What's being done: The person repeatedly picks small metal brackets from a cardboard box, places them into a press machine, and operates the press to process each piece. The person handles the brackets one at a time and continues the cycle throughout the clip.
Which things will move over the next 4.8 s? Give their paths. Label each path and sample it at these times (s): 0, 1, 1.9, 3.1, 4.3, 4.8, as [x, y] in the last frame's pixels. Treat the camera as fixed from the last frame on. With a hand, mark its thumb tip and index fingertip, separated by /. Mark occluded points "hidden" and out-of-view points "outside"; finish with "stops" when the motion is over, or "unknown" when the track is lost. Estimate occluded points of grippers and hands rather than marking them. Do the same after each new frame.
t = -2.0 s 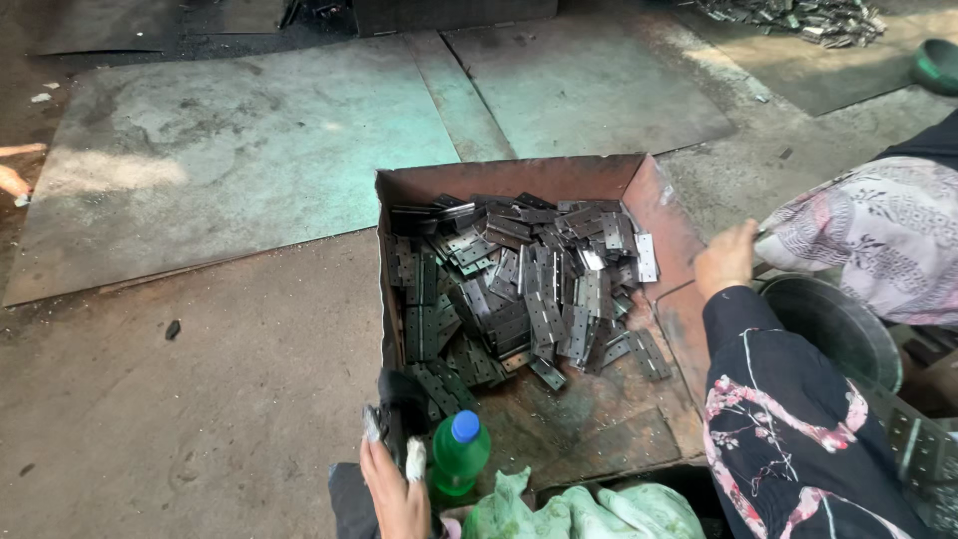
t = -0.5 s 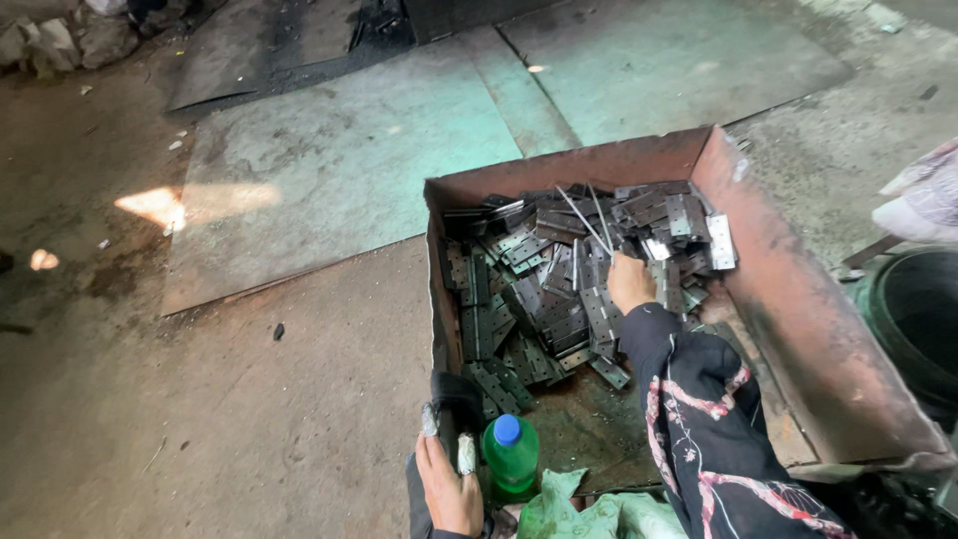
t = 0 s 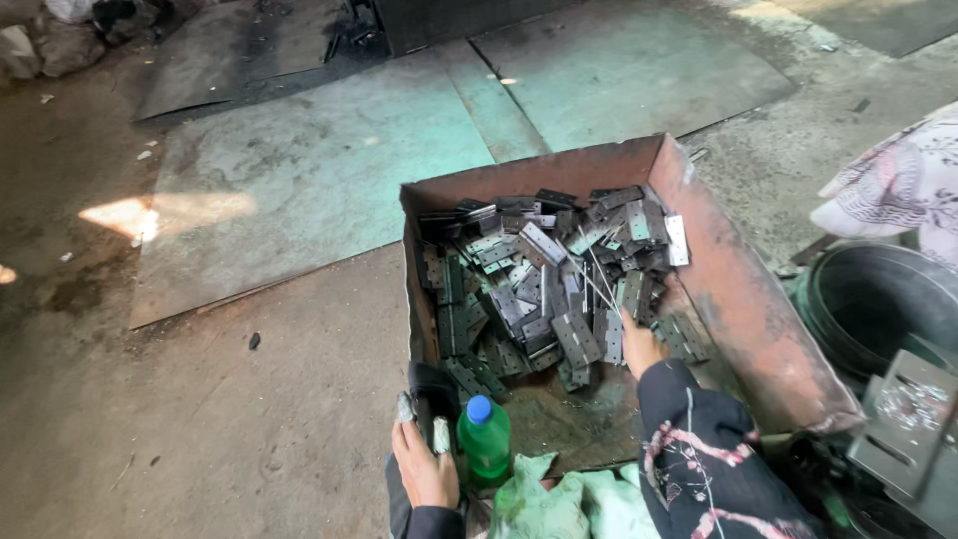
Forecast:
bent metal wire hook: [596, 280] [587, 224] [671, 335] [551, 280] [562, 237] [590, 289]
right hand: [622, 331]/[622, 307] [611, 274]/[609, 250] [698, 419]/[702, 384] [593, 333]/[583, 302] [592, 291]/[587, 264] [618, 351]/[614, 318]

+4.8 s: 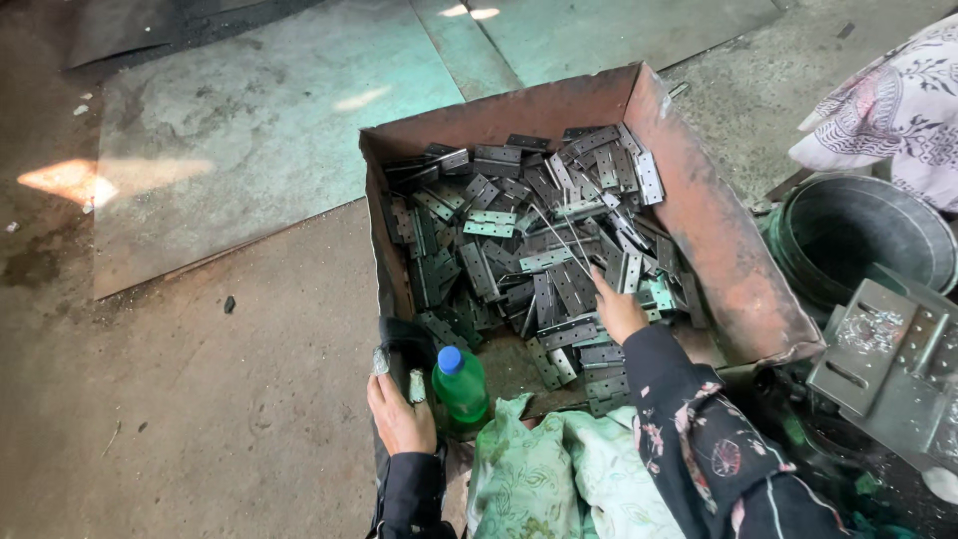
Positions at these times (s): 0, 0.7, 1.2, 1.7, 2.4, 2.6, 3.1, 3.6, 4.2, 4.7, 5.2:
bent metal wire hook: [566, 240] [603, 304] [695, 319] [725, 219] [755, 222] stops
steel hinge bracket with holes: [608, 388] [608, 388] [608, 388] [608, 388] [608, 388] [607, 392] [675, 351] [815, 478] outside outside outside
left hand: [414, 387]/[380, 368] [411, 384]/[380, 368] [406, 386]/[375, 367] [403, 388]/[372, 373] [401, 384]/[369, 372] [399, 384]/[368, 373] [385, 383]/[355, 374] [375, 382]/[344, 370] [309, 424]/[275, 411] outside outside
right hand: [596, 301]/[592, 268] [639, 377]/[634, 334] [686, 384]/[697, 347] [732, 245]/[749, 219] [613, 388]/[628, 370] [607, 384]/[617, 371] [643, 339]/[656, 326] [727, 447]/[745, 432] [772, 531]/[791, 526] outside outside

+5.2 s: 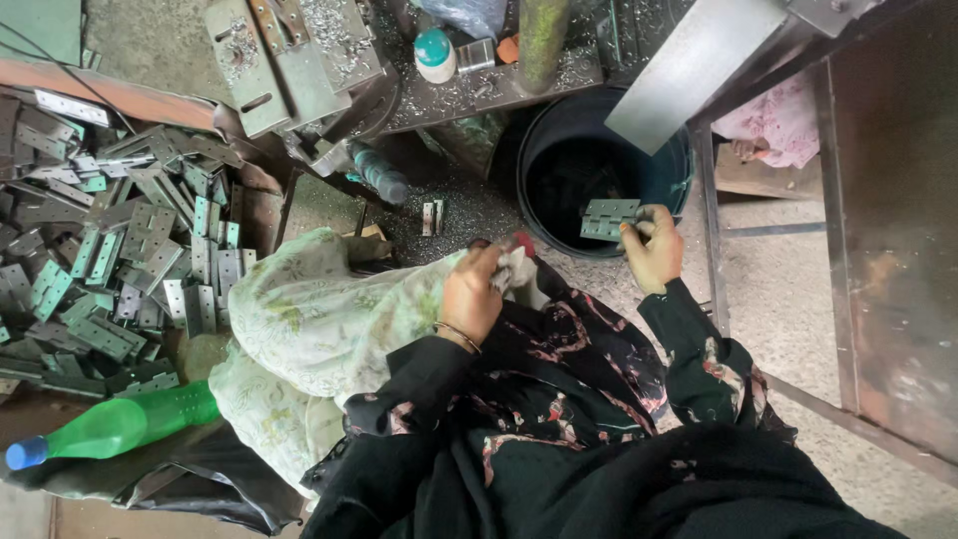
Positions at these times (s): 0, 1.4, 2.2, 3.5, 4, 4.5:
steel hinge bracket with holes: [611, 220] [534, 231] [472, 187] [147, 379] outside [75, 340]
teal-wrapped press lever handle: [379, 174] [379, 174] [379, 174] [379, 174] [457, 175] [473, 165]
left hand: [497, 279]/[509, 240] [517, 287]/[523, 242] [498, 224]/[510, 164] [343, 318]/[307, 279] [205, 313]/[165, 299] [248, 320]/[197, 298]
right hand: [625, 225]/[637, 214] [570, 224]/[575, 215] [547, 213]/[530, 188] [379, 268]/[372, 246] [472, 181]/[444, 146] [489, 161]/[476, 145]

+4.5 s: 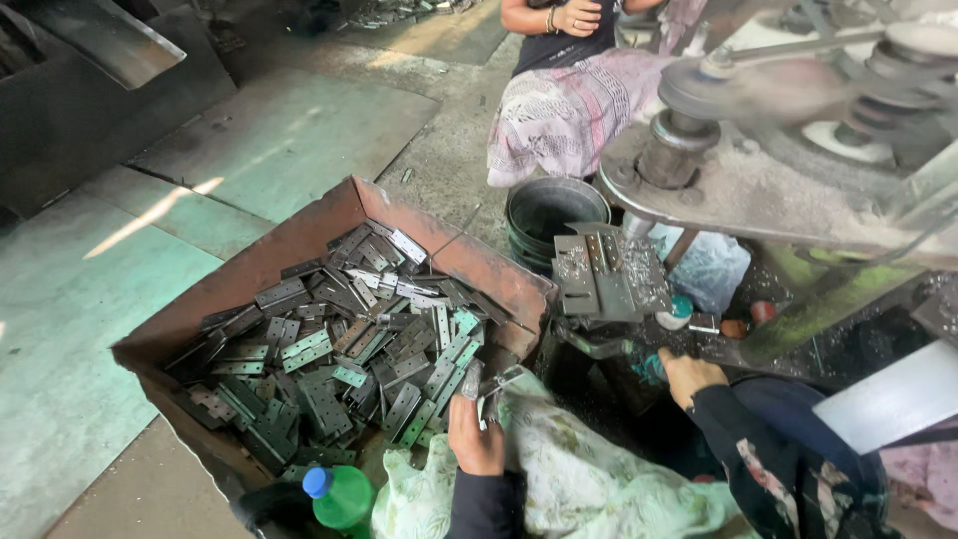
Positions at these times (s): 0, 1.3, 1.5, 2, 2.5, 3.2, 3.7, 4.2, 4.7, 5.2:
steel hinge bracket with holes: [495, 389] [592, 300] [595, 297] [590, 293] [586, 287] [588, 272] [587, 264] [601, 300] [597, 312] [615, 307]
teal-wrapped press lever handle: [657, 370] [648, 376] [647, 375] [641, 393] [629, 417] [628, 425] [624, 425] [637, 399] [634, 395] [657, 422]
left hand: [484, 421]/[472, 387] [598, 336]/[598, 312] [598, 343]/[606, 317] [590, 324]/[582, 316] [585, 316]/[579, 314] [589, 295]/[580, 284] [587, 298]/[581, 284] [597, 342]/[589, 335] [593, 342]/[592, 319] [570, 321]/[561, 300]
right hand: [681, 373]/[666, 357] [634, 390]/[646, 366] [631, 389]/[644, 362] [630, 412]/[640, 376] [632, 441]/[639, 399] [623, 443]/[633, 404] [617, 442]/[628, 406] [639, 419]/[644, 379] [630, 408]/[636, 375] [641, 319]/[649, 311]

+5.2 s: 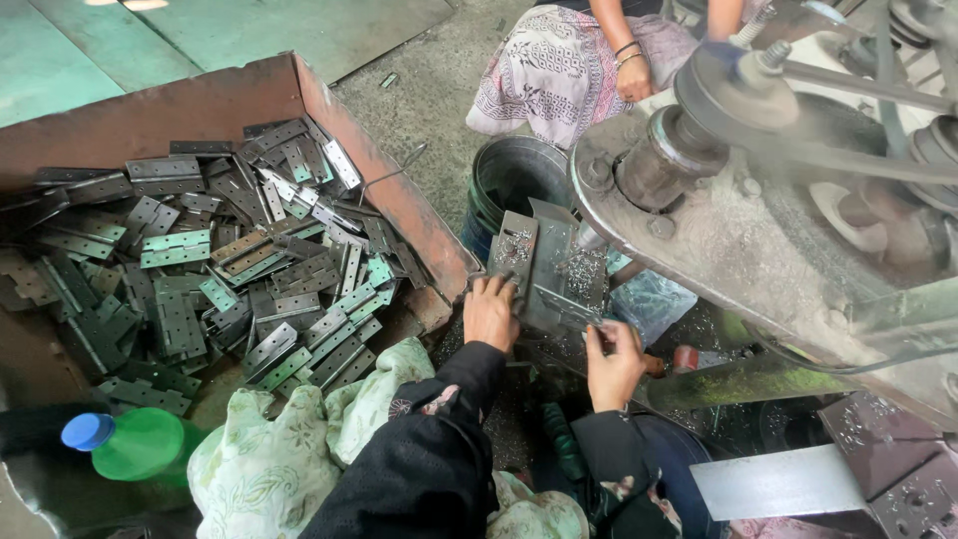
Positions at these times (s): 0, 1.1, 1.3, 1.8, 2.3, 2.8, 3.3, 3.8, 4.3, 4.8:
steel hinge bracket with holes: [566, 310] [546, 285] [540, 277] [545, 267] [549, 255] hidden hidden hidden hidden hidden
steel hinge bracket with holes: hidden hidden hidden hidden hidden [349, 355] [371, 321] [461, 262] [568, 293] [565, 286]
teal-wrapped press lever handle: [564, 443] [540, 431] [537, 436] [534, 443] [531, 436] [558, 410] [560, 413] [574, 411] stops
left hand: [514, 309]/[512, 284] [533, 321]/[536, 302] [529, 310]/[534, 290] [537, 293]/[534, 280] [540, 293]/[535, 278] [445, 284]/[450, 263] [364, 317]/[366, 303] [434, 271]/[444, 251] [527, 335]/[557, 315] [545, 331]/[557, 307]
right hand: [588, 332]/[599, 326] [535, 444]/[558, 406] [531, 457]/[552, 411] [527, 458]/[552, 415] [525, 453]/[551, 416] [551, 429]/[570, 395] [552, 430]/[571, 396] [559, 430]/[582, 392] stops

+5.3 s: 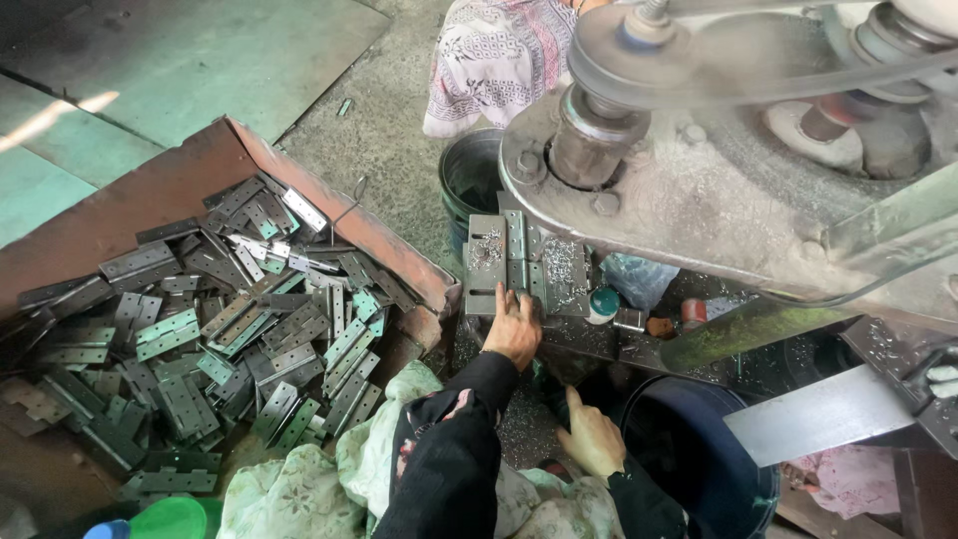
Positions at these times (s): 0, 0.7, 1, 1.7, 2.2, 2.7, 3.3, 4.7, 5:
steel hinge bracket with holes: [527, 284] [526, 273] [525, 275] [520, 266] [516, 252] [511, 259] [527, 310] [517, 289] [516, 293]
teal-wrapped press lever handle: [563, 410] [556, 424] [564, 416] [556, 438] [558, 423] [555, 415] [565, 411] [555, 430] [554, 434]
left hand: [529, 334]/[525, 313] [530, 322]/[532, 294] [520, 315]/[516, 303] [521, 293]/[513, 281] [519, 294]/[517, 277] [517, 300]/[512, 288] [520, 351]/[518, 331] [522, 326]/[515, 314] [518, 327]/[515, 309]
right hand: [563, 437]/[573, 386] [550, 461]/[567, 404] [564, 439]/[575, 393] [557, 464]/[567, 409] [558, 453]/[569, 399] [557, 444]/[567, 396] [559, 432]/[575, 386] [557, 459]/[569, 402] [556, 459]/[567, 404]

